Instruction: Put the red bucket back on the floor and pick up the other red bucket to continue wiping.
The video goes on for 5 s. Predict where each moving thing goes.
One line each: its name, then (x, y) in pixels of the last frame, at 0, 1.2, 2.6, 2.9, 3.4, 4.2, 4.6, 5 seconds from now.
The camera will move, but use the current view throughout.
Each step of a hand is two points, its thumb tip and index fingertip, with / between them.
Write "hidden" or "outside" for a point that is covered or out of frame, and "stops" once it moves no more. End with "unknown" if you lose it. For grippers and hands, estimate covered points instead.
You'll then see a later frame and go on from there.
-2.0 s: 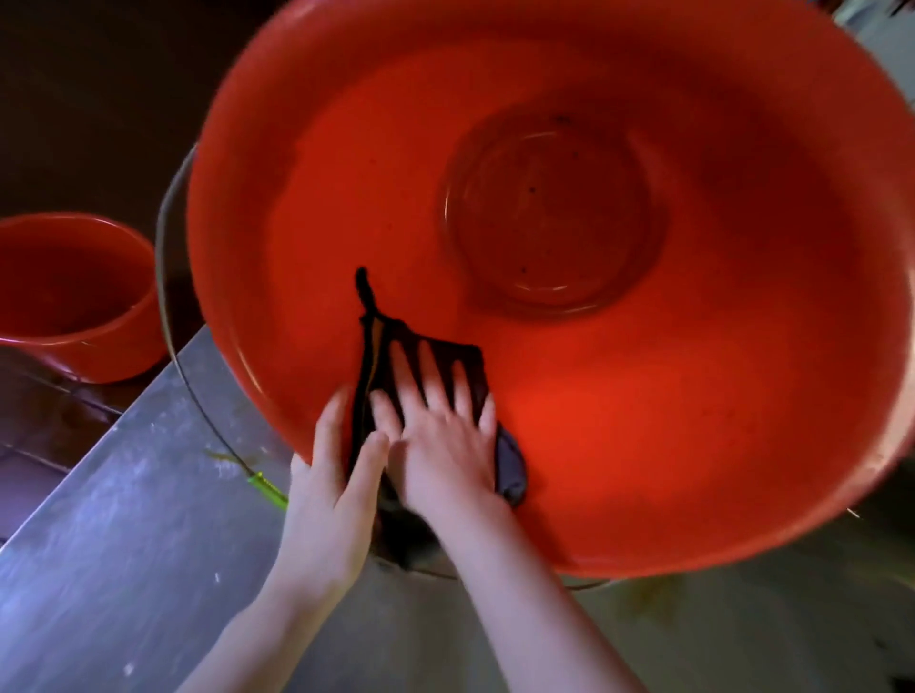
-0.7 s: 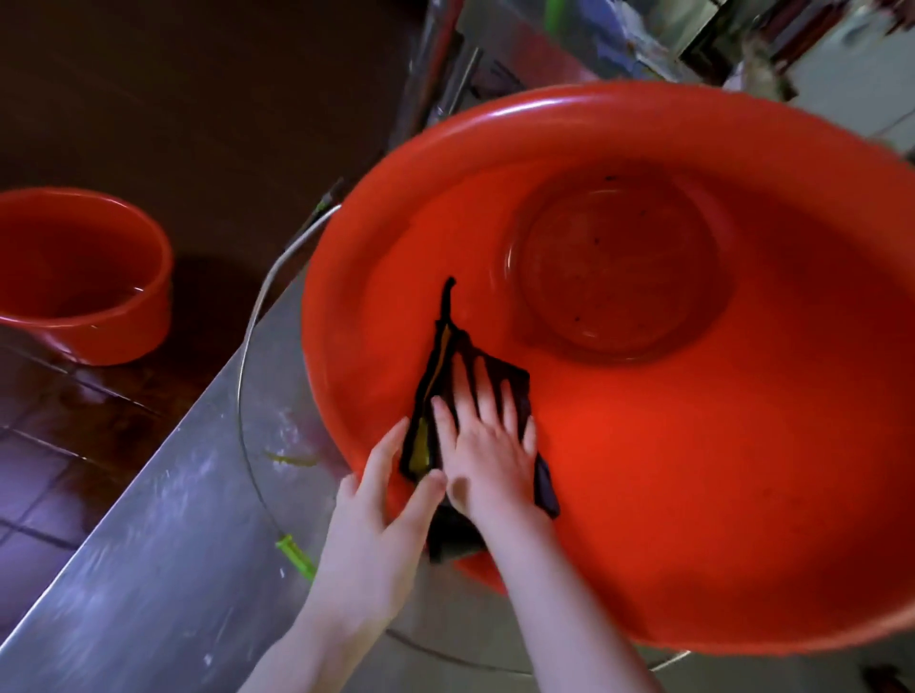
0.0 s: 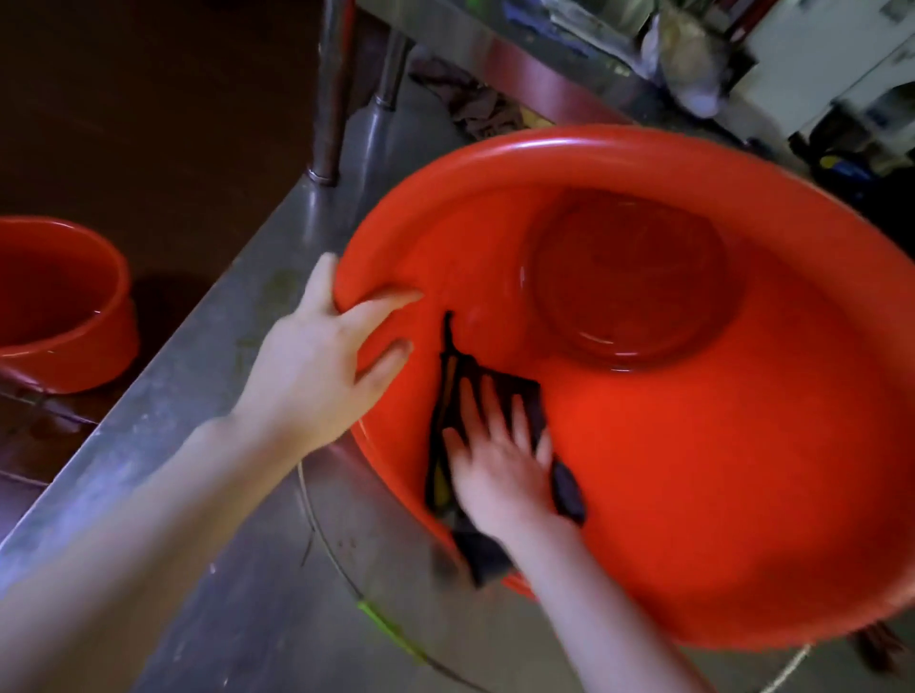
red bucket with wire handle: (629, 379) (658, 265) (679, 202) (678, 187) (709, 211) (675, 202) (674, 200) (681, 203)
black and yellow cloth: (493, 454) (407, 364) (495, 226) (461, 267) (481, 225) (489, 214) (468, 260) (488, 212)
left hand: (411, 346)/(418, 294) (375, 238)/(379, 87) outside outside (507, 4)/outside (413, 31)/outside (412, 34)/outside (419, 31)/outside
right hand: (450, 430)/(470, 376) (377, 337)/(388, 281) (455, 249)/(461, 201) (434, 317)/(400, 288) (453, 248)/(433, 201) (458, 209)/(452, 165) (429, 308)/(396, 281) (457, 205)/(461, 164)

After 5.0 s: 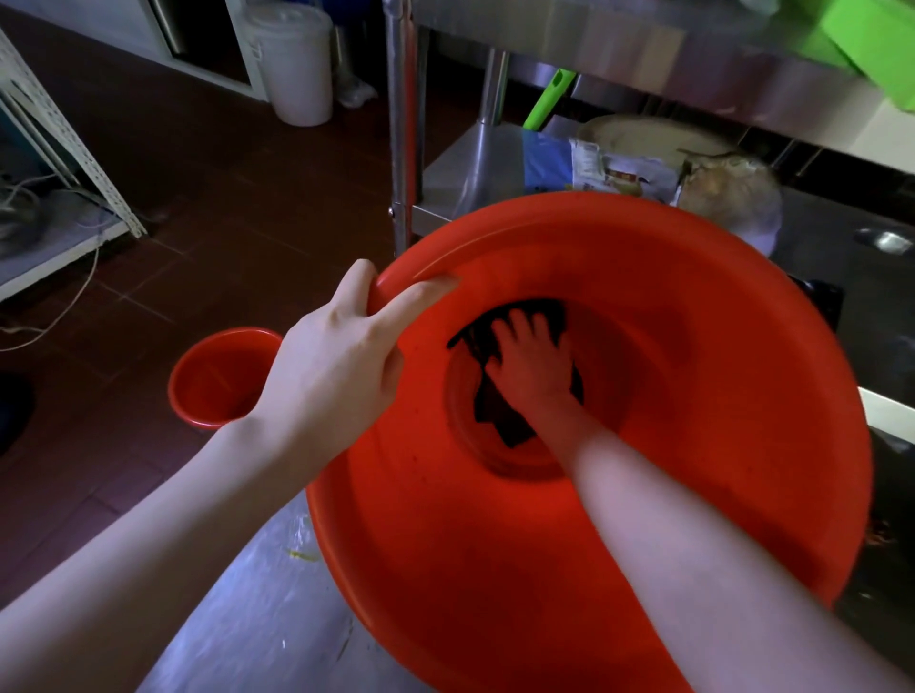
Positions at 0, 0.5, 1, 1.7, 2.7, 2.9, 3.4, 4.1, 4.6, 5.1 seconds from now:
red bucket with wire handle: (586, 450) (596, 446) (598, 458) (612, 484) (606, 476) (618, 480) (616, 474) (614, 461) (610, 467) (617, 474)
black and yellow cloth: (520, 364) (499, 400) (568, 371) (464, 452) (457, 449) (461, 459) (622, 411) (564, 348) (520, 389) (514, 432)
left hand: (384, 345)/(442, 275) (391, 346)/(453, 272) (402, 353)/(464, 279) (421, 376)/(495, 304) (408, 379)/(474, 303) (416, 386)/(486, 309) (420, 390)/(483, 306) (410, 385)/(471, 305) (408, 386)/(460, 309) (416, 389)/(471, 312)
right hand: (491, 361)/(498, 325) (473, 431)/(448, 417) (571, 382)/(550, 346) (461, 447)/(454, 435) (436, 437)/(421, 421) (452, 457)/(434, 438) (591, 426)/(606, 370) (505, 376)/(485, 326) (475, 419)/(452, 394) (522, 468)/(494, 424)

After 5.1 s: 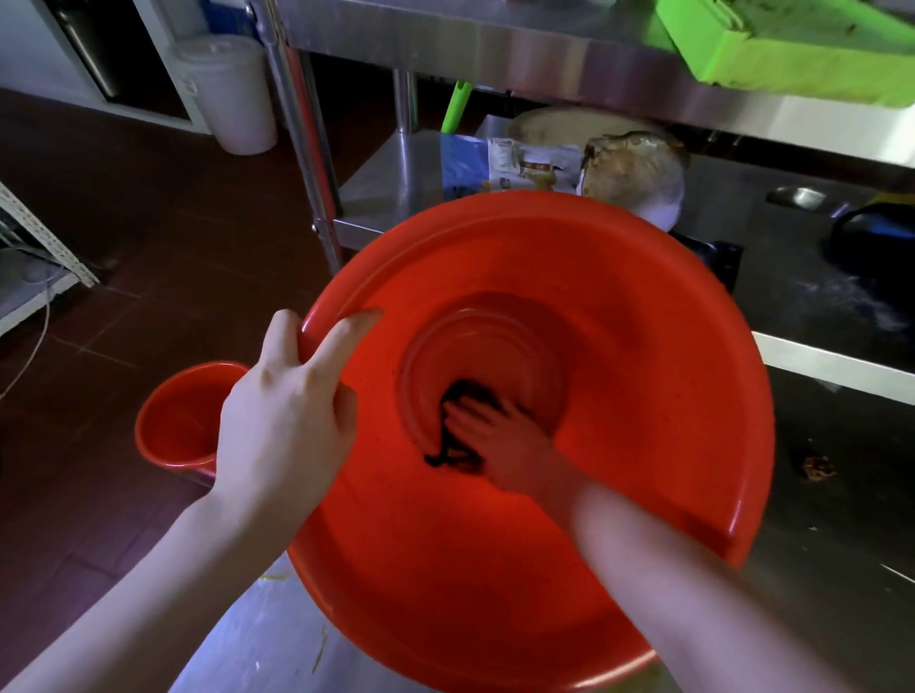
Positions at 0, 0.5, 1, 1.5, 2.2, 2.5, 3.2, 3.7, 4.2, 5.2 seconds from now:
red bucket with wire handle: (526, 443) (517, 446) (477, 417) (376, 469) (362, 538) (361, 570) (308, 662) (356, 613) (349, 609) (339, 581)
black and yellow cloth: (466, 423) (525, 368) (482, 453) (648, 566) outside outside (431, 459) (343, 545) (364, 524) (539, 535)
left hand: (329, 391)/(370, 312) (323, 387)/(358, 311) (294, 404)/(319, 311) (257, 445)/(233, 382) (231, 610)/(276, 521) (300, 611)/(329, 526) (261, 412)/(265, 293) (224, 435)/(172, 298) (228, 383)/(189, 285) (194, 406)/(210, 334)
right hand: (477, 457)/(447, 418) (529, 376)/(507, 331) (488, 461)/(450, 394) (653, 568)/(651, 456) (643, 685)/(644, 582) outside/(851, 582) (421, 398)/(458, 318) (314, 467)/(334, 399) (299, 452)/(341, 379) (564, 469)/(593, 432)

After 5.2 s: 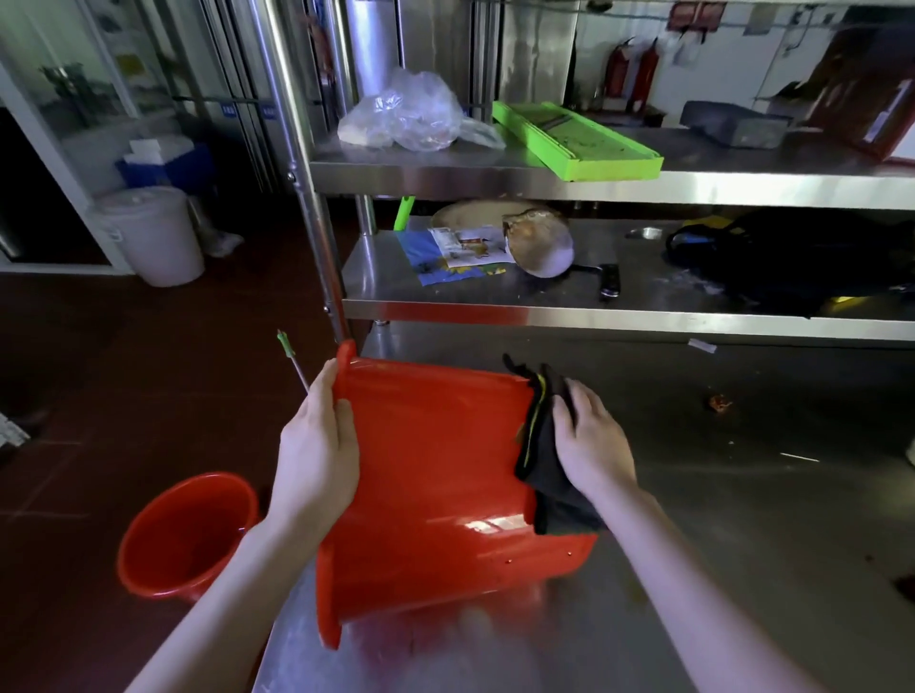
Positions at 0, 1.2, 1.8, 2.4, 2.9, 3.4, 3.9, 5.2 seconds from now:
red bucket with wire handle: (450, 486) (458, 498) (467, 458) (461, 459) (467, 481) (453, 470) (437, 484) (441, 491)
black and yellow cloth: (555, 454) (414, 496) (431, 450) (431, 437) (467, 475) (411, 460) (446, 446) (538, 447)
left hand: (341, 395)/(337, 354) (369, 357)/(313, 301) (366, 444)/(340, 381) (354, 476)/(335, 412) (352, 376)/(330, 316) (340, 441)/(317, 369) (322, 509)/(297, 437) (331, 527)/(318, 452)
right hand: (558, 400)/(566, 382) (353, 471)/(364, 418) (375, 432)/(382, 384) (383, 394)/(392, 365) (429, 445)/(438, 399) (354, 438)/(361, 392) (403, 397)/(414, 372) (526, 386)/(535, 379)

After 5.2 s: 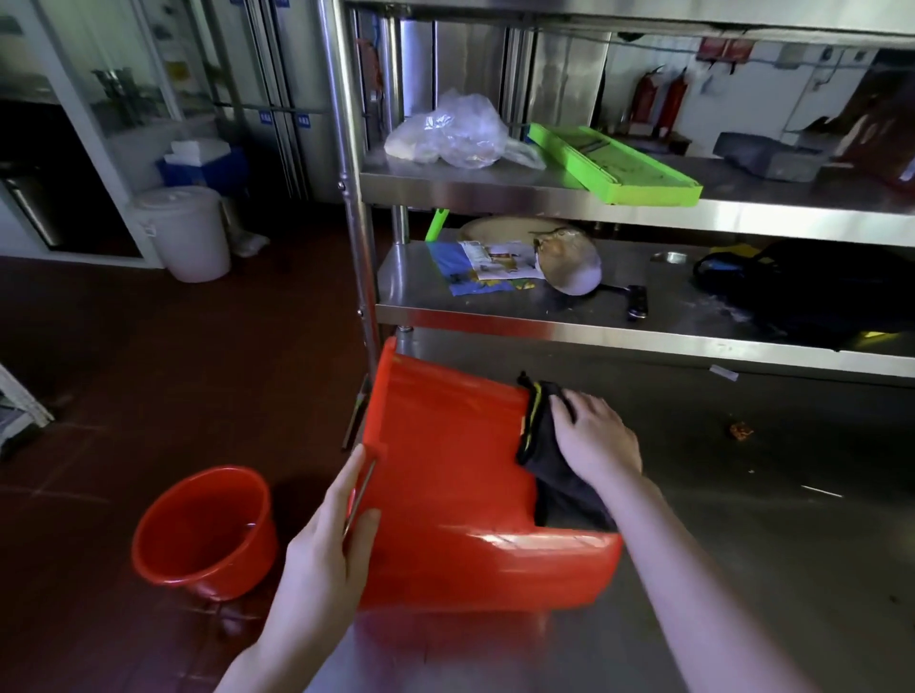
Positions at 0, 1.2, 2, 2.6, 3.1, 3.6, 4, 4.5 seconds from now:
red bucket with wire handle: (479, 493) (458, 489) (459, 509) (465, 473) (465, 480) (453, 497) (449, 490) (462, 496)
black and yellow cloth: (565, 460) (414, 475) (415, 502) (527, 440) (558, 446) (418, 494) (542, 465) (444, 473)
left hand: (374, 520)/(364, 447) (342, 440)/(327, 399) (354, 399)/(333, 366) (365, 454)/(356, 404) (360, 502)/(353, 440) (351, 387)/(324, 342) (359, 407)/(351, 367) (342, 475)/(339, 416)
right hand: (557, 400)/(563, 393) (359, 440)/(368, 396) (360, 474)/(374, 414) (501, 388)/(515, 372) (544, 391)/(553, 383) (360, 470)/(373, 415) (525, 419)/(539, 396) (397, 436)/(406, 397)

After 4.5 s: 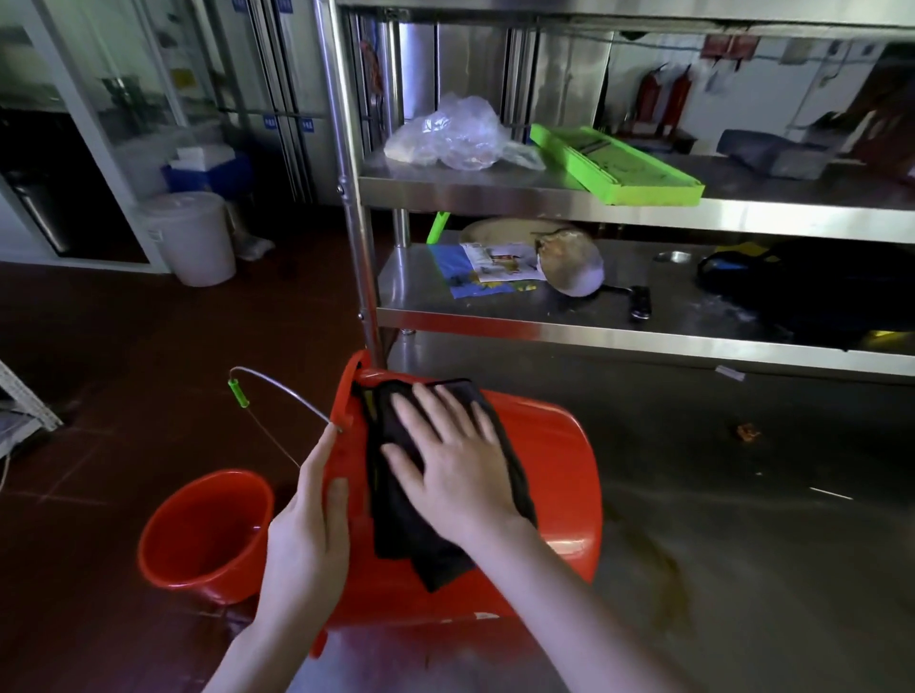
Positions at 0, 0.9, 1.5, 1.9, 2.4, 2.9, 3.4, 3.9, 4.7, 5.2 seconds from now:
red bucket with wire handle: (460, 503) (434, 537) (447, 521) (449, 517) (450, 510) (444, 516) (450, 540) (451, 528) (452, 521) (457, 532)
black and yellow cloth: (443, 479) (408, 519) (420, 431) (469, 497) (541, 517) (512, 451) (447, 545) (414, 427) (508, 468) (553, 452)
left hand: (339, 483)/(335, 422) (340, 371)/(311, 353) (334, 437)/(340, 390) (334, 436)/(342, 391) (338, 422)/(345, 376) (318, 493)/(326, 438) (346, 369)/(344, 367) (341, 450)/(343, 406) (344, 425)/(344, 380) (314, 520)/(322, 462)
right hand: (395, 442)/(405, 402) (342, 488)/(353, 433) (380, 374)/(390, 369) (418, 459)/(428, 415) (496, 504)/(504, 448) (480, 392)/(485, 390) (388, 559)/(394, 485) (375, 371)/(388, 372) (474, 427)/(476, 395) (516, 398)/(516, 402)

